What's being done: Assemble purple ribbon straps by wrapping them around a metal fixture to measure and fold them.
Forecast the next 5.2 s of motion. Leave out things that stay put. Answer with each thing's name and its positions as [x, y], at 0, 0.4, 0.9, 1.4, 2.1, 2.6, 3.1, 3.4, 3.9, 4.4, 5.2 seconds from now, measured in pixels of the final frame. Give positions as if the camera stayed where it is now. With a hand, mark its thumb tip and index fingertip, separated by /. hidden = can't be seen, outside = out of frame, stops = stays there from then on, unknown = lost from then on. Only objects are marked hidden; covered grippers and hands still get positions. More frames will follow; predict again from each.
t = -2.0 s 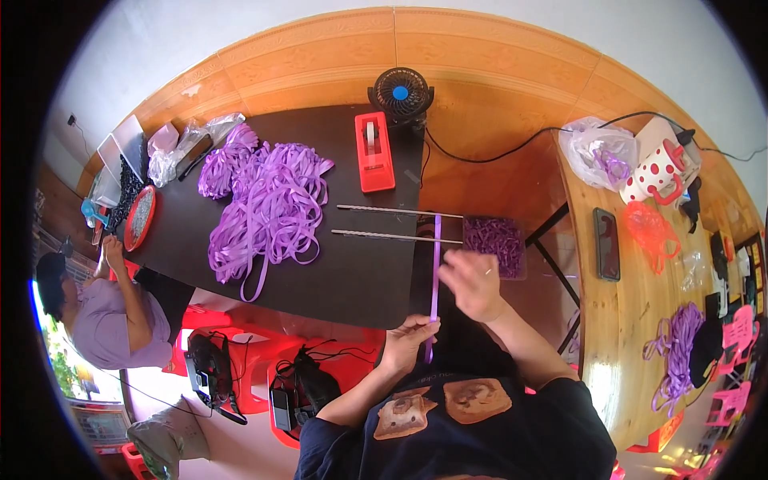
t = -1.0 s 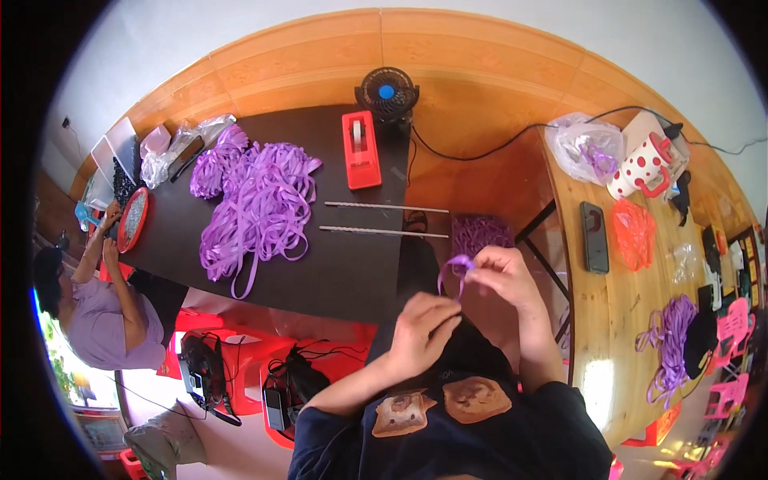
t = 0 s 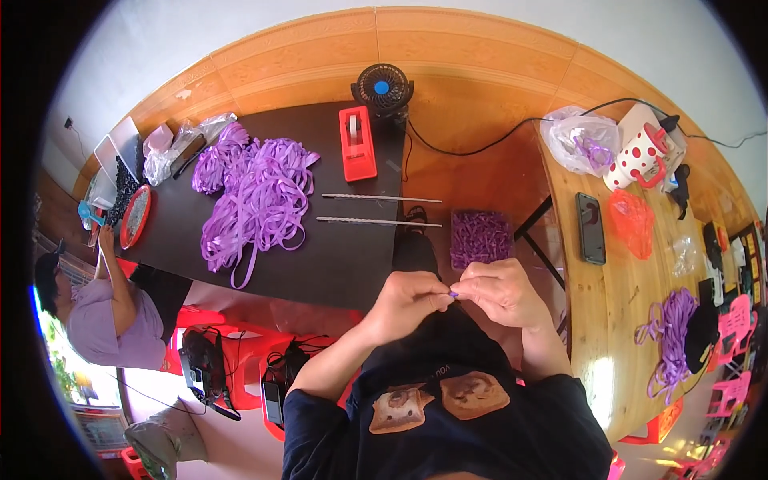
purple ribbon strap: [454, 294] [452, 289] [453, 285] [442, 224] [420, 218] [424, 252] [417, 272] [416, 270] [413, 273] [414, 267] [417, 266]
left hand: [445, 302]/[448, 299] [437, 292]/[441, 281] [449, 292]/[453, 293] [440, 236]/[442, 228] [421, 233]/[422, 225] [427, 286]/[431, 283] [413, 307]/[425, 304] [407, 314]/[419, 312] [398, 337]/[408, 335] [400, 334]/[411, 330] [410, 336]/[404, 328]
right hand: [470, 295]/[459, 290] [456, 290]/[449, 275] [480, 263]/[476, 256] [452, 196]/[447, 184] [419, 203]/[416, 194] [419, 277]/[417, 270] [416, 339]/[422, 347] [418, 328]/[415, 331] [420, 281]/[422, 283] [411, 324]/[416, 329] [409, 345]/[408, 340]

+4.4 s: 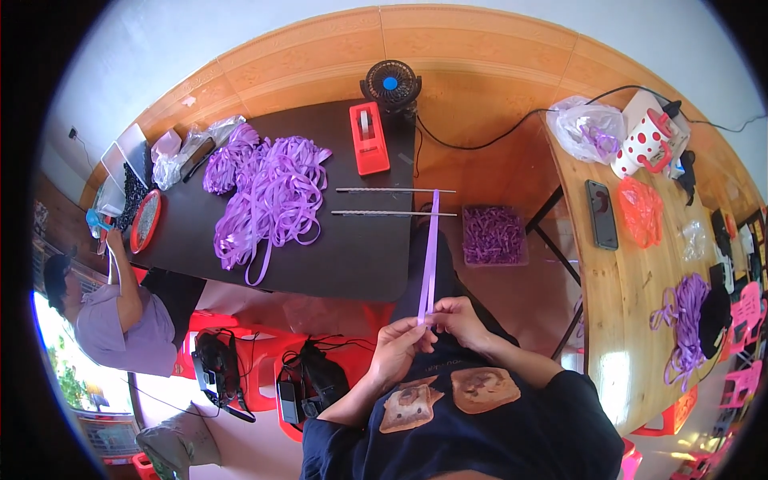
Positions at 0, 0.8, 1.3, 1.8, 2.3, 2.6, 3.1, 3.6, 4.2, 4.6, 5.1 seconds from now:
left hand: [418, 326]/[428, 322] [427, 329]/[420, 321] [429, 322]/[427, 312] [427, 325]/[418, 321] [409, 326]/[412, 325] [414, 340]/[412, 338] [395, 317]/[388, 313] [422, 334]/[428, 335] [420, 338]/[424, 332] [425, 343]/[431, 336] [426, 342]/[431, 338]
right hand: [428, 317]/[432, 321] [426, 338]/[425, 334] [427, 338]/[427, 335] [427, 339]/[428, 339] [427, 323]/[427, 327] [432, 307]/[432, 312] [428, 320]/[428, 323] [432, 317]/[434, 318] [428, 310]/[429, 307] [437, 270]/[432, 276] [436, 255]/[434, 260]

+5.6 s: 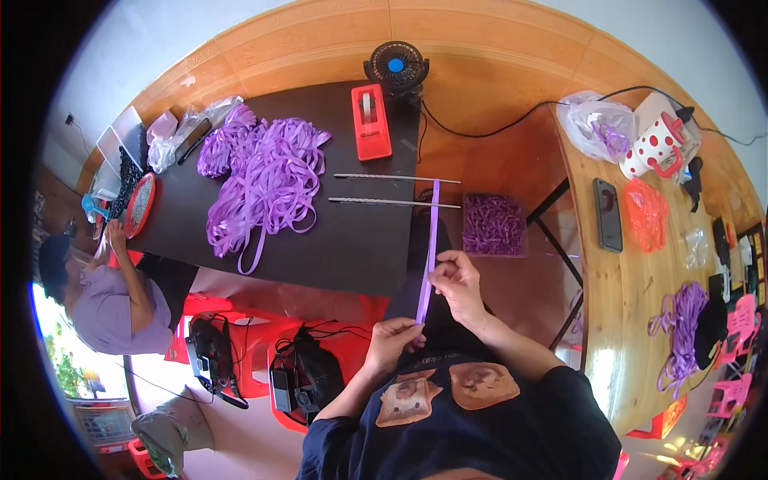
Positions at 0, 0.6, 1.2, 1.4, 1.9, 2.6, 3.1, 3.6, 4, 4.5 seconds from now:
purple ribbon strap: [431, 254] [434, 256] [450, 240] [472, 243] [481, 251] [471, 276] [469, 276] [471, 274] [474, 275] [469, 290]
left hand: [418, 326]/[422, 329] [424, 326]/[420, 314] [447, 206]/[442, 198] [463, 206]/[463, 205] [480, 263]/[480, 261] [465, 261]/[464, 265] [469, 265]/[474, 271] [468, 264]/[476, 264] [473, 272]/[476, 265] [474, 278]/[477, 282]
right hand: [431, 276]/[434, 271] [430, 278]/[433, 279] [454, 273]/[457, 272] [480, 272]/[482, 269] [494, 255]/[492, 251] [475, 256]/[479, 259] [482, 272]/[483, 261] [487, 266]/[486, 260] [486, 269]/[489, 262] [485, 275]/[486, 268]

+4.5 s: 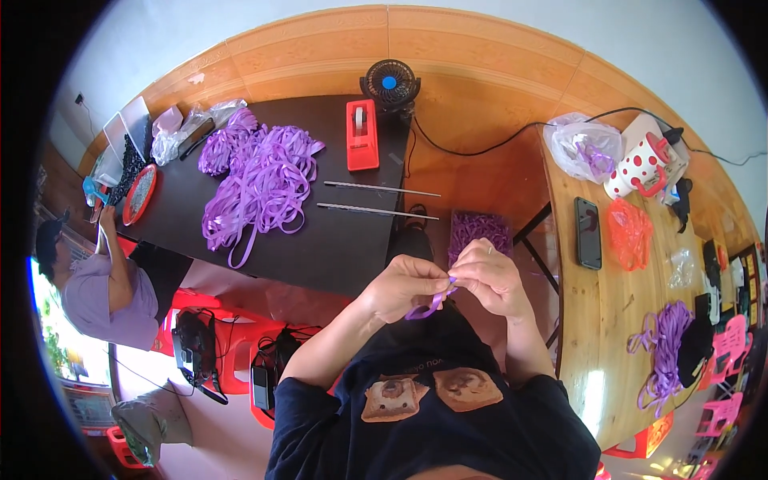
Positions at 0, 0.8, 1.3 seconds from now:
purple ribbon strap: [440, 296] [436, 259] [428, 237]
left hand: [446, 285]/[449, 289] [441, 245]/[446, 241] [430, 229]/[433, 223]
right hand: [456, 283]/[457, 275] [456, 210]/[453, 202] [445, 193]/[440, 187]

